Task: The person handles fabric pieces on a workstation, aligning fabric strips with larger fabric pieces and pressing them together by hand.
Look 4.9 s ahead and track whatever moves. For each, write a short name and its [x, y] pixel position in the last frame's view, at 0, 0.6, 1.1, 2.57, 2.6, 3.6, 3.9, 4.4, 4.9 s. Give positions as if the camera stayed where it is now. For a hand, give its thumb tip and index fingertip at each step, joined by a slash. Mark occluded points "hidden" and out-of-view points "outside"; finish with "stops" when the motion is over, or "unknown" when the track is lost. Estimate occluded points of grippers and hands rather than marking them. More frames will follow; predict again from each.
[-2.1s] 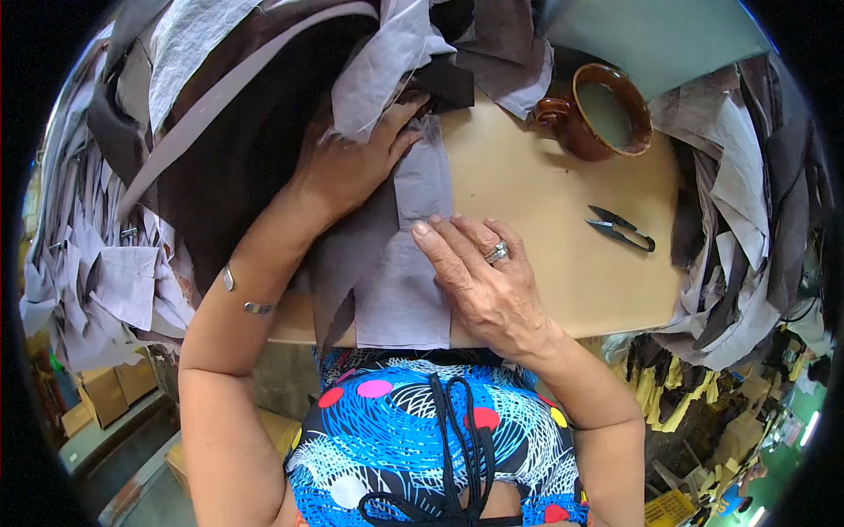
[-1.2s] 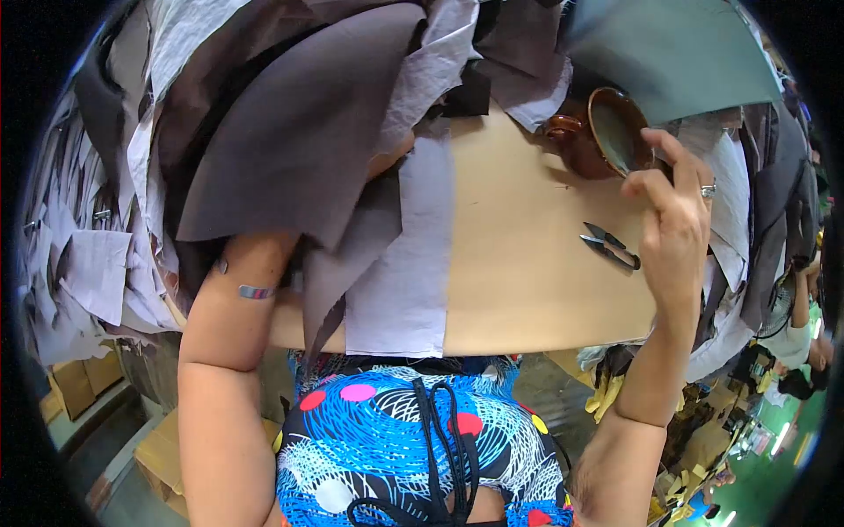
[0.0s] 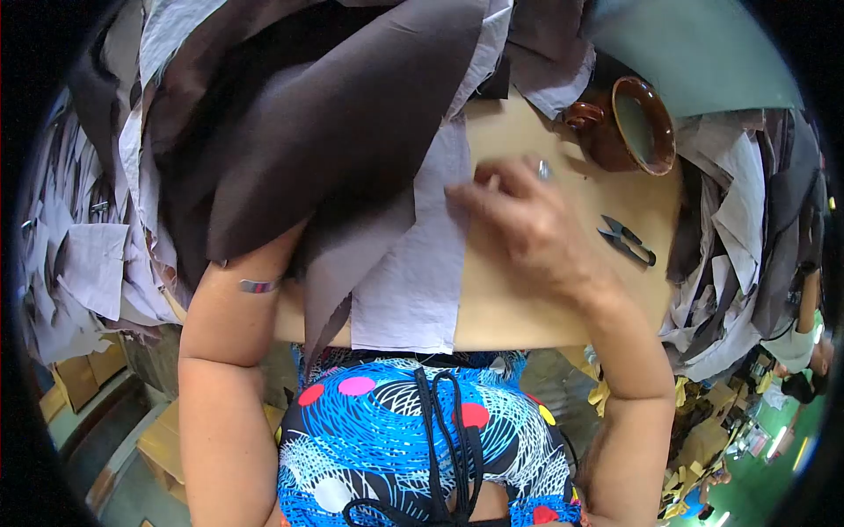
right hand: [490, 216]/[459, 194] [628, 203]/[607, 160] [683, 199]/[671, 170] [472, 344]/[455, 321] [471, 352]/[455, 330] [562, 285]/[578, 249] [559, 287]/[580, 250] [552, 283]/[565, 232] [514, 251]/[489, 201]

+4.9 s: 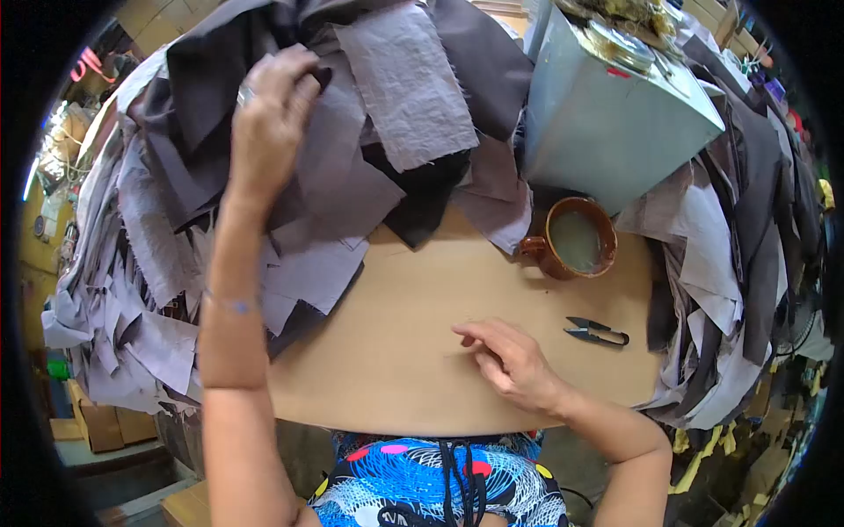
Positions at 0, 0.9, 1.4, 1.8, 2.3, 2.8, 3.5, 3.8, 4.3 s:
dark brown and lilac sewn fabric piece: hidden hidden hidden hidden hidden hidden [746, 96] [746, 96] [746, 128]
left hand: [315, 81]/[310, 59] [408, 235]/[415, 224] [411, 240]/[416, 223] [404, 245]/[403, 211] [406, 252]/[411, 226] [414, 249]/[418, 223] [414, 252]/[415, 221] [419, 254]/[419, 217] [422, 257]/[421, 221]
right hand: [484, 355]/[460, 325] [458, 302]/[435, 280] [480, 283]/[460, 250] [480, 284]/[456, 247] [473, 279]/[462, 227] [477, 278]/[470, 226] [475, 275]/[459, 231] [635, 213]/[645, 158] [738, 167]/[753, 125]

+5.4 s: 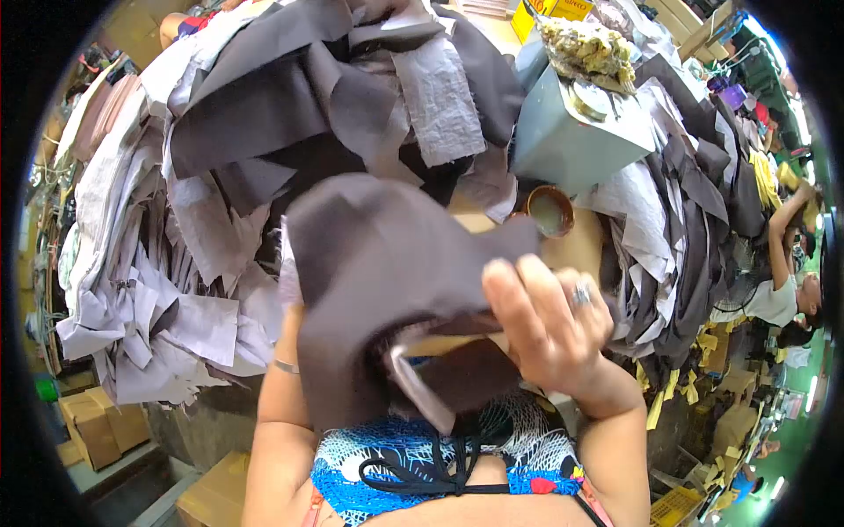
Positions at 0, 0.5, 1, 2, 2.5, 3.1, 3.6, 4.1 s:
dark brown and lilac sewn fabric piece: [389, 277] [350, 274] [343, 273] [343, 269] [329, 274] [317, 278] [312, 278] [321, 272]
left hand: [356, 249]/[367, 217] [239, 277]/[237, 268] [224, 281]/[220, 267] [429, 310]/[432, 305] [362, 285]/[359, 263] [393, 303]/[402, 289] [369, 293]/[378, 277] [409, 324]/[424, 304]
right hand: [517, 299]/[499, 261] [453, 311]/[466, 249] [482, 288]/[484, 243] [513, 313]/[498, 268] [492, 295]/[469, 233] [523, 287]/[497, 244] [505, 282]/[480, 242] [518, 279]/[500, 253]

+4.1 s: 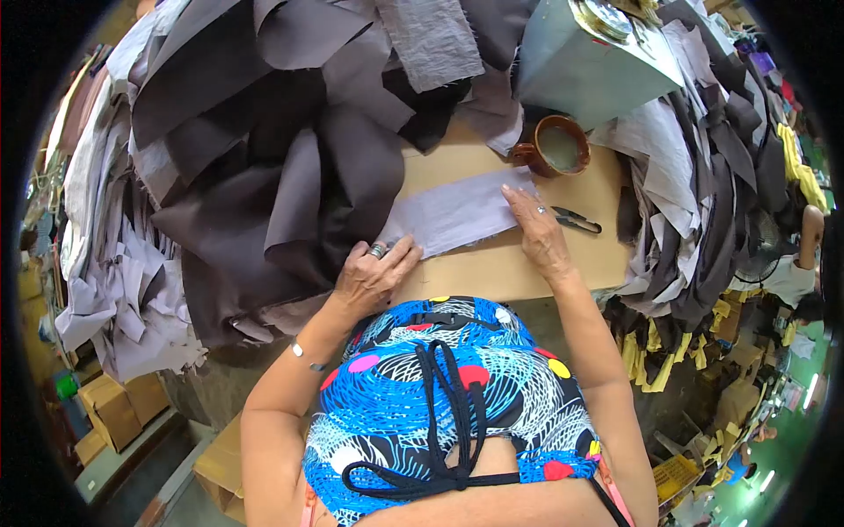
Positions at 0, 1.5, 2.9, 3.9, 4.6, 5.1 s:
left hand: [401, 270]/[417, 246] [410, 259]/[423, 238] [408, 258]/[423, 239] [411, 254]/[423, 235] [403, 267]/[409, 254] [404, 270]/[405, 260]
right hand: [525, 219]/[504, 189] [545, 242]/[539, 209] [507, 249]/[489, 223] [499, 255]/[481, 227] [490, 249]/[480, 215] [438, 269]/[422, 236]

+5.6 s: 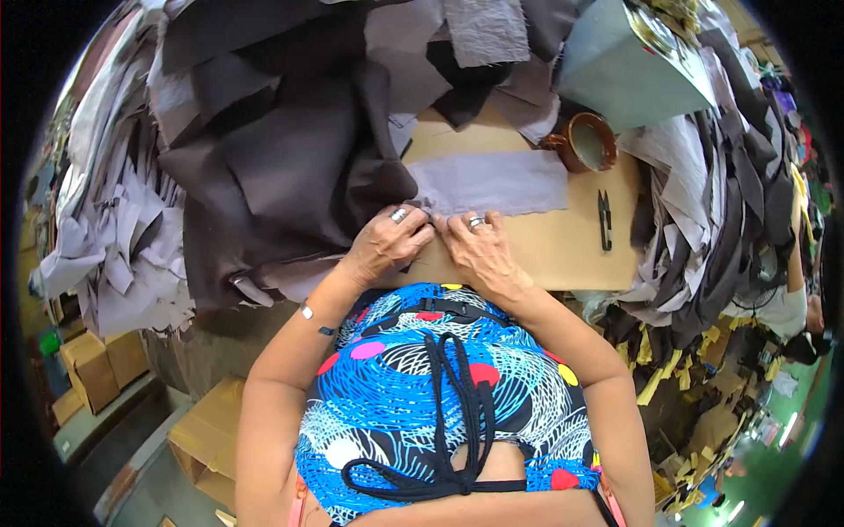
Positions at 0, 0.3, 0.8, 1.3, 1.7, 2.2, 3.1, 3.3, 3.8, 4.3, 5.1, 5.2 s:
dark brown and lilac sewn fabric piece: [301, 178] [307, 180] [325, 185] [327, 131] [338, 172] [327, 166] [326, 167] [327, 167] [342, 164] [342, 176] [350, 172] [350, 172]
left hand: [419, 241]/[427, 230] [314, 272]/[305, 259] [201, 221]/[208, 203] [289, 180]/[296, 162] [378, 237]/[407, 214] [413, 164]/[396, 151] [429, 225]/[437, 216] [400, 237]/[403, 233] [407, 204]/[413, 186] [387, 225]/[424, 217] [425, 226]/[453, 210] [426, 224]/[456, 210]
right hand: [456, 246]/[443, 218] [510, 229]/[483, 200] [537, 233]/[525, 196] [577, 221]/[597, 182] [509, 229]/[543, 182] [503, 227]/[524, 188] [531, 219]/[557, 169] [541, 209]/[567, 159] [571, 203]/[600, 140] [546, 183]/[549, 143] [610, 177]/[598, 152] [610, 176]/[598, 153]

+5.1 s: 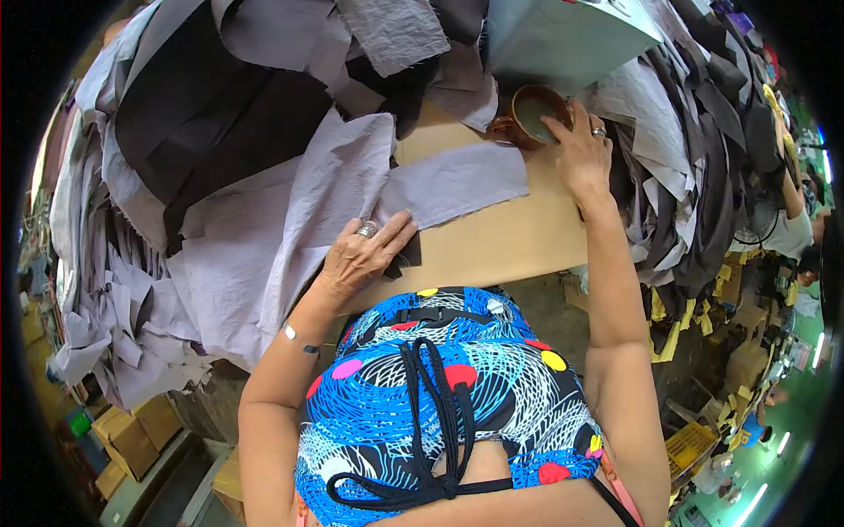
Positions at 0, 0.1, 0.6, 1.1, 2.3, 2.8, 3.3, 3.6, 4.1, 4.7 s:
left hand: [388, 245]/[411, 222] [388, 243]/[414, 221] [392, 243]/[419, 222] [392, 245]/[419, 222] [410, 254]/[420, 235] [408, 251]/[417, 234] [392, 250]/[403, 239] [399, 259]/[407, 245] [382, 261]/[385, 250] [381, 263]/[384, 251]
right hand: [569, 146]/[550, 122] [568, 145]/[550, 124] [538, 217]/[522, 193] [521, 221]/[520, 190] [577, 153]/[562, 127] [545, 191]/[530, 175] [467, 241]/[465, 207] [488, 227]/[484, 192] [438, 251]/[421, 218] [424, 251]/[403, 225]

